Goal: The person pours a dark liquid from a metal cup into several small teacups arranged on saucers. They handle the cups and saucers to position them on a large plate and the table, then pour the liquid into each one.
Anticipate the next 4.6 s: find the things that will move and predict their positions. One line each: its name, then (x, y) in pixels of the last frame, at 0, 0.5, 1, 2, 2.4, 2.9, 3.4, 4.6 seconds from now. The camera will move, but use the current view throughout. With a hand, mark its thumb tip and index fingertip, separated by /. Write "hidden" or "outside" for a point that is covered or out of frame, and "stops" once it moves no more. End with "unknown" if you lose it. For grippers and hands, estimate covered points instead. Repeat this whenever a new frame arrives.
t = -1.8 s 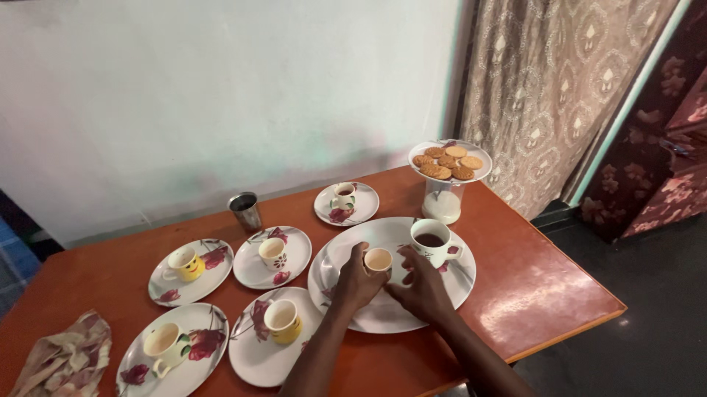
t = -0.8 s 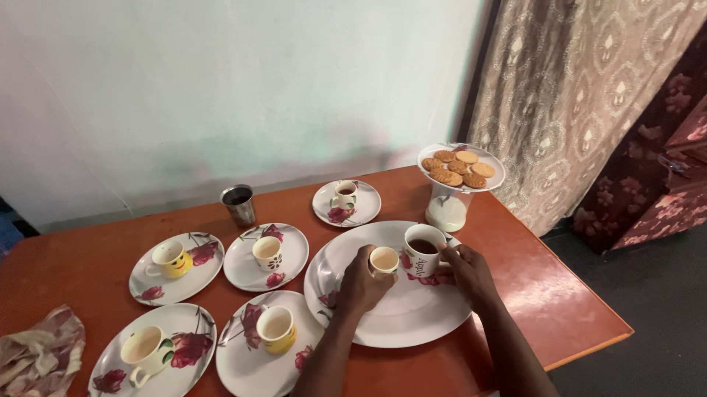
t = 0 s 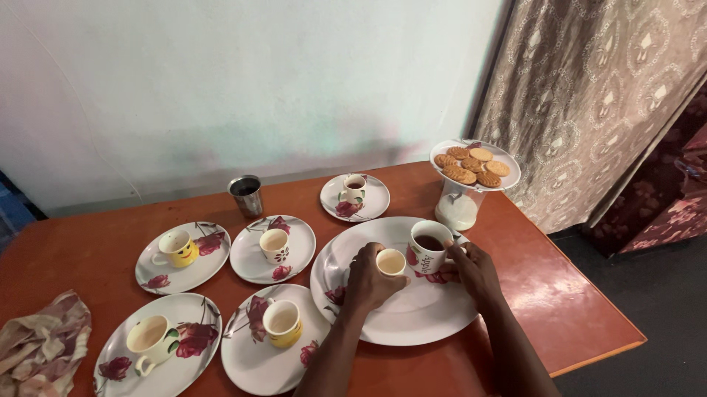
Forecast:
large white mug with lettering: (431, 247) (430, 246) (430, 245) (414, 232) stops
right hand: (450, 241)/(446, 251) (450, 241)/(446, 253) (447, 242)/(442, 255) (427, 240)/(429, 237) (424, 241)/(435, 231) (420, 245)/(437, 222) (436, 233)/(436, 242) (439, 228)/(435, 240)

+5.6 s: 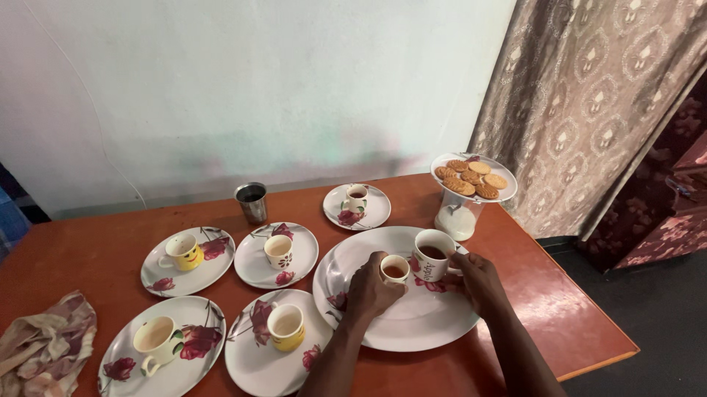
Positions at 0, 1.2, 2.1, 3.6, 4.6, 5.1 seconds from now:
small teacup with green leaf print: (394, 271) (393, 270) (341, 213) (305, 209) stops
left hand: (406, 287)/(387, 258) (380, 272)/(381, 264) (327, 213)/(336, 209) (297, 202)/(289, 195) (271, 241)/(261, 231) (271, 253)/(258, 243)
right hand: (454, 252)/(446, 259) (391, 288)/(400, 254) (335, 224)/(342, 195) (296, 219)/(307, 201) (288, 260)/(293, 224) (280, 265)/(284, 230)

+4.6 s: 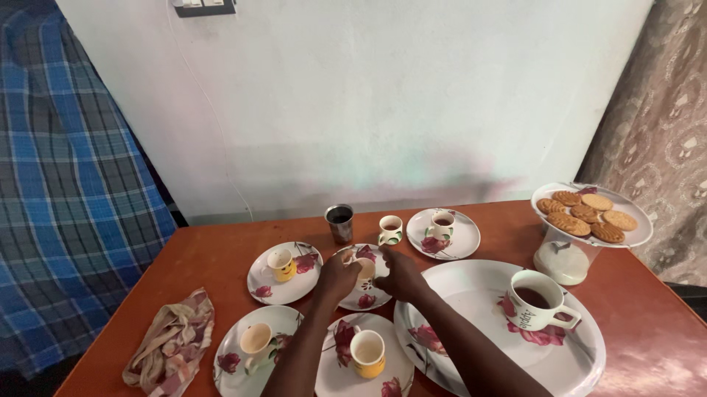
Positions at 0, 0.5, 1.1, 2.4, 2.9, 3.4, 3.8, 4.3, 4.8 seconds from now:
small teacup with dark petal pattern: (365, 273) (363, 271) (366, 276) (364, 271) (394, 271) (436, 300) (447, 313) (456, 316) (461, 320)
white saucer with red roses: (361, 281) (361, 281) (364, 280) (362, 277) (391, 276) (435, 305) (447, 317) (456, 321) (460, 323)
left hand: (360, 262)/(351, 251) (359, 274)/(348, 261) (330, 279)/(328, 275) (320, 278)/(318, 269) (344, 274)/(345, 274) (389, 282)/(395, 276) (403, 290)/(406, 287) (413, 290)/(415, 285) (419, 290)/(421, 284)
right hand: (375, 282)/(381, 246) (367, 287)/(373, 251) (398, 270)/(394, 253) (399, 265)/(390, 251) (436, 272)/(430, 253) (488, 322)/(487, 302) (499, 341)/(500, 319) (510, 349)/(511, 328) (573, 312)/(589, 306)

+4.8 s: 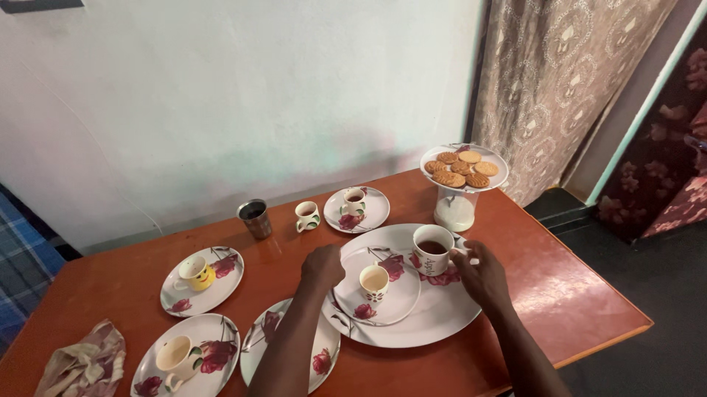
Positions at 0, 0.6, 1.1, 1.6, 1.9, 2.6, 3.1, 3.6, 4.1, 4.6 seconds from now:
large white mug with lettering: (433, 250) (442, 247) (441, 246) (440, 246) (440, 245) (415, 239) (406, 242) (402, 242) (394, 242) (397, 236)
small teacup with dark petal pattern: (374, 283) (388, 284) (386, 283) (386, 275) (386, 273) (385, 270) stops
white saucer with red roses: (376, 287) (390, 287) stops
left hand: (335, 267)/(336, 260) (346, 269)/(347, 265) (383, 306)/(374, 269) (392, 290)/(377, 267) (396, 288)/(377, 263) (396, 283)/(373, 255) stops
right hand: (455, 252)/(468, 245) (465, 248)/(463, 258) (465, 248)/(462, 258) (461, 249)/(458, 258) (462, 246)/(460, 256) (437, 242)/(435, 241) (427, 246)/(430, 240) (421, 249)/(426, 238) (411, 249)/(417, 237) (423, 235)/(420, 240)

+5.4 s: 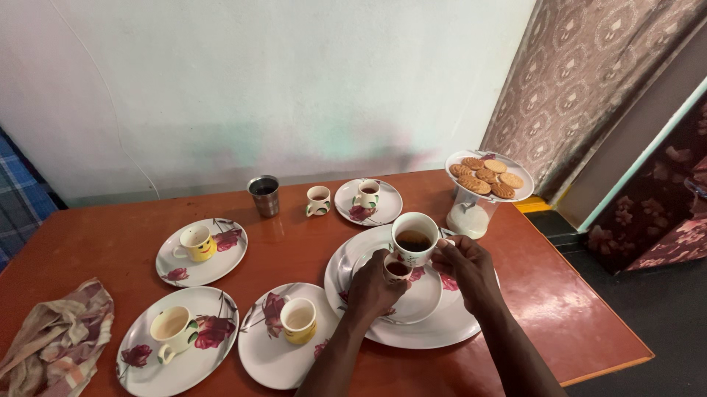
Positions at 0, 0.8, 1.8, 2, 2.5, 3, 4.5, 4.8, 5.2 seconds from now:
large white mug with lettering: (415, 238) (433, 238) (458, 254) stops
small teacup with dark petal pattern: (397, 269) (398, 269) (397, 270) (397, 271) (399, 270) (399, 270) (357, 243) (312, 235) (275, 235)
white saucer with red roses: (400, 287) (400, 287) (400, 287) (400, 287) (398, 285) (395, 285) (355, 256) (313, 248) (278, 248)
left hand: (409, 282)/(391, 256) (410, 285)/(389, 253) (408, 286)/(389, 250) (392, 291)/(385, 252) (359, 263)/(359, 240) (356, 268)/(354, 265) (306, 243)/(311, 239) (263, 245)/(267, 238) (234, 252)/(238, 245)
right hand: (444, 241)/(439, 245) (464, 243)/(458, 249) (485, 260)/(480, 262) (486, 261)/(487, 260) (482, 268)/(482, 278) (436, 298)/(441, 286) (396, 267)/(398, 254) (353, 252)/(353, 239) (319, 245)/(316, 233)

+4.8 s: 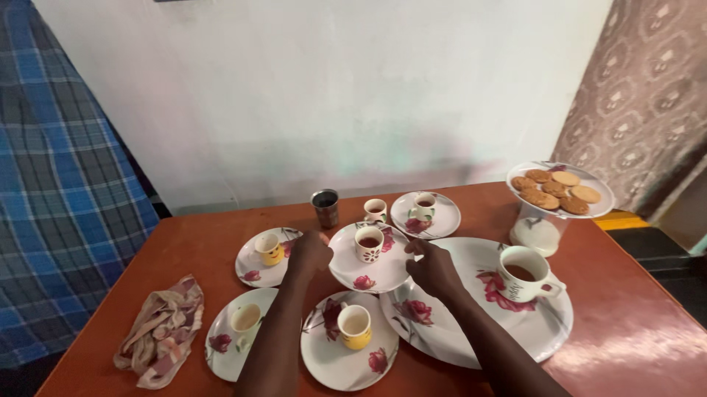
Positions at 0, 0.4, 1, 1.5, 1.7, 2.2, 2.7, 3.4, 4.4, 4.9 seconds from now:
small teacup with dark petal pattern: (369, 244) (335, 243) (339, 247) (343, 248) stops
white saucer with red roses: (370, 257) (338, 255) (341, 258) (346, 259) (346, 257) stops
left hand: (325, 252)/(328, 246) (299, 257)/(302, 251) (303, 265)/(303, 266) (308, 267)/(306, 261) (309, 268)/(308, 262) (309, 266)/(309, 260) (308, 266)/(310, 259) (312, 292)/(315, 290) (303, 310)/(302, 309) (318, 313)/(312, 302)
right hand: (408, 263)/(409, 250) (376, 254)/(374, 243) (379, 251)/(374, 243) (382, 250)/(374, 239) (381, 249)/(369, 227) (380, 246)/(371, 228) (380, 253)/(376, 233) (385, 302)/(380, 277) (365, 394)/(355, 385) outside

